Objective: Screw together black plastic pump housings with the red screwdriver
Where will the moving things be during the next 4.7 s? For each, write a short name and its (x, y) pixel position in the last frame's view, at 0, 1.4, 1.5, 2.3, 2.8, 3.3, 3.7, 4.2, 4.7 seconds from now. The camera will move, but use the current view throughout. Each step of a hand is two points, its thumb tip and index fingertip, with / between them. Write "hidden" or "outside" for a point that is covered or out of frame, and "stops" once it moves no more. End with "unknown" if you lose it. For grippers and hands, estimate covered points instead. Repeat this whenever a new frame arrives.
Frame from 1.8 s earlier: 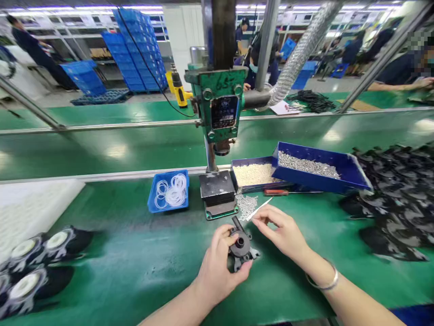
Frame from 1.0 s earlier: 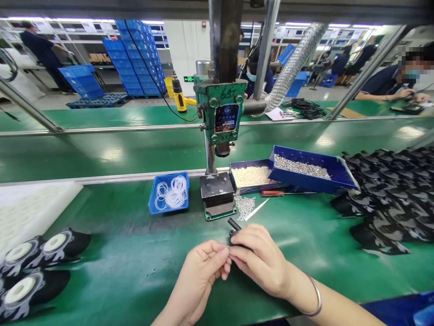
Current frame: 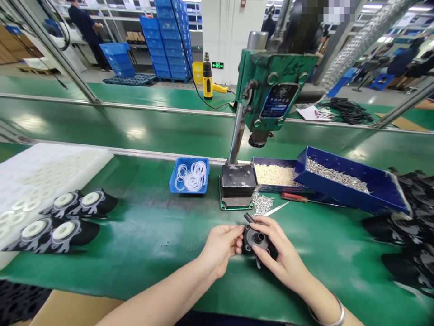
black plastic pump housing: (257, 242) (257, 244) (257, 244) (261, 238) (275, 237) (275, 238) (274, 237) (261, 231) (258, 233)
left hand: (249, 224)/(242, 237) (238, 233)/(241, 235) (236, 234)/(240, 235) (248, 235)/(254, 224) (259, 219)/(263, 219) (260, 221)/(264, 224) (256, 219)/(263, 221) (268, 239)/(259, 218) (269, 249)/(257, 217)
right hand: (257, 248)/(252, 228) (258, 251)/(250, 230) (258, 252)/(249, 231) (268, 241)/(267, 219) (283, 227)/(273, 217) (282, 228)/(272, 220) (282, 224)/(270, 218) (276, 235)/(265, 214) (275, 241)/(266, 219)

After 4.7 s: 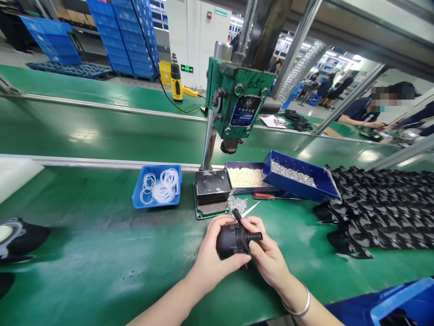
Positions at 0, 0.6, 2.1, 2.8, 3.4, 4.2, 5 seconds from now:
black plastic pump housing: (235, 240) (230, 244) (223, 233) (228, 227) (222, 229) (223, 228) (233, 247)
metal tweezers: (250, 209) (250, 209) (237, 296) (223, 274) (222, 298) (223, 294) (212, 220)
left hand: (247, 254)/(234, 223) (242, 262)/(229, 211) (216, 236)/(219, 209) (223, 238)/(221, 212) (215, 233)/(214, 210) (215, 234)/(217, 212) (239, 257)/(229, 235)
right hand: (251, 244)/(242, 224) (246, 242)/(246, 230) (236, 278)/(220, 261) (228, 263)/(213, 245) (220, 278)/(209, 260) (225, 277)/(212, 263) (217, 231)/(217, 233)

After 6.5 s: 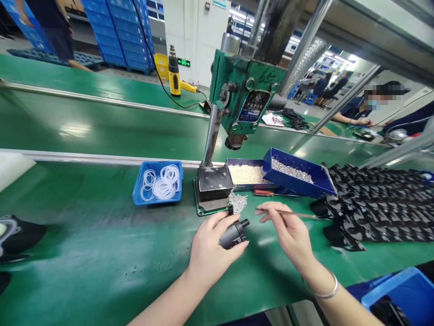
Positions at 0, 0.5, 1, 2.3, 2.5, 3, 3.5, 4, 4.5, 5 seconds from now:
black plastic pump housing: (233, 233) (237, 228) (237, 236) (216, 226) stops
metal tweezers: (290, 214) (267, 230) (266, 231) (239, 246) (234, 248) (241, 247) (239, 255) (241, 261) (243, 259) (241, 272)
left hand: (240, 241)/(238, 218) (234, 235)/(231, 208) (258, 270)/(233, 213) (232, 237)/(214, 211) (228, 232)/(214, 215) (229, 239)/(214, 215) (228, 235)/(214, 214) (226, 234)/(214, 214) (230, 238)/(217, 215) (225, 233)/(217, 215)
right hand: (270, 213)/(260, 211) (255, 229)/(244, 224) (250, 231)/(236, 232) (233, 244)/(222, 235) (226, 243)/(215, 233) (233, 244)/(222, 235) (238, 246)/(223, 233) (235, 253)/(221, 239) (236, 248)/(223, 236) (233, 253)/(220, 239)

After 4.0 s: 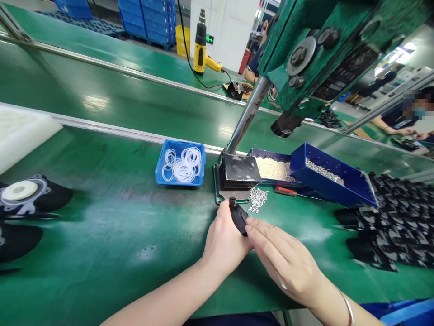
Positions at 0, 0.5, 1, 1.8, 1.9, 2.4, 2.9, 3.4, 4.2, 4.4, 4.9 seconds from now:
black plastic pump housing: (239, 219) (240, 219) (239, 218) (242, 223) (242, 223) (243, 223) (242, 222) (248, 227) (250, 231) (250, 231) (251, 235)
metal tweezers: (270, 261) (273, 260) (271, 273) (273, 257) (272, 258) (268, 262) (275, 282) (275, 234) (279, 232) stops
left hand: (250, 228)/(237, 205) (253, 232)/(240, 207) (247, 227)/(239, 207) (253, 239)/(236, 195) (254, 239)/(238, 194) (251, 232)/(239, 193) (252, 235)/(237, 193) (268, 249)/(242, 194) (267, 255)/(249, 197) (265, 254)/(248, 197) (268, 260)/(251, 200)
right hand: (261, 250)/(248, 233) (262, 245)/(250, 231) (260, 250)/(247, 233) (255, 238)/(247, 223) (255, 240)/(247, 223) (253, 237)/(246, 225) (254, 246)/(245, 231) (256, 219)/(250, 212) (255, 224)/(248, 217) (255, 223)/(249, 218) (257, 226)/(253, 223)

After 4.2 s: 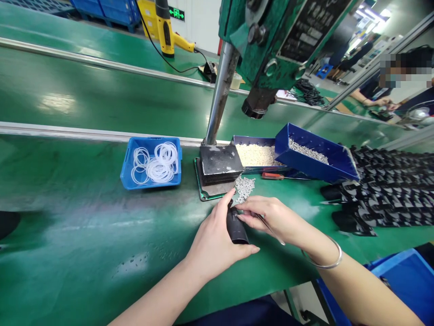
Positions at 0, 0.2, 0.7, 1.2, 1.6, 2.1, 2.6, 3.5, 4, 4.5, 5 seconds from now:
black plastic pump housing: (236, 226) (236, 226) (237, 230) (237, 233) (236, 233) (237, 235) (235, 232) (236, 233) (242, 236) (247, 241) (242, 232)
metal tweezers: (264, 224) (264, 224) (266, 223) (266, 224) (268, 224) (263, 219) (271, 214) (267, 212) (267, 200) stops
left hand: (255, 248)/(233, 190) (253, 247)/(232, 190) (256, 253)/(235, 193) (256, 260)/(237, 195) (255, 257)/(237, 194) (256, 262)/(242, 196) (254, 257)/(236, 194) (258, 251)/(232, 192) (255, 270)/(243, 192) (259, 279)/(253, 227) (231, 257)/(232, 213)
right hand: (240, 218)/(233, 211) (240, 218)/(234, 212) (242, 220)/(239, 217) (239, 224)/(240, 223) (244, 222)/(237, 222) (242, 225)/(253, 227) (249, 213)/(245, 207) (268, 207)/(265, 202) (264, 223)/(257, 205) (260, 246)/(262, 228) (250, 248)/(248, 242)

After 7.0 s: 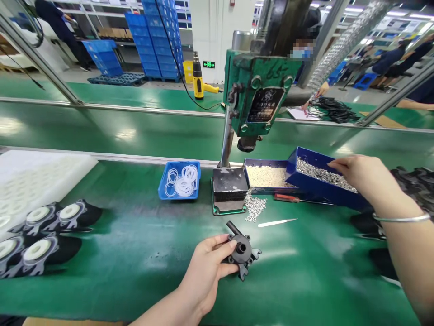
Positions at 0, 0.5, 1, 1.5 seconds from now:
right hand: (332, 165)/(334, 168) (235, 236)/(231, 245) (231, 239)/(219, 235) (235, 241)/(224, 240)

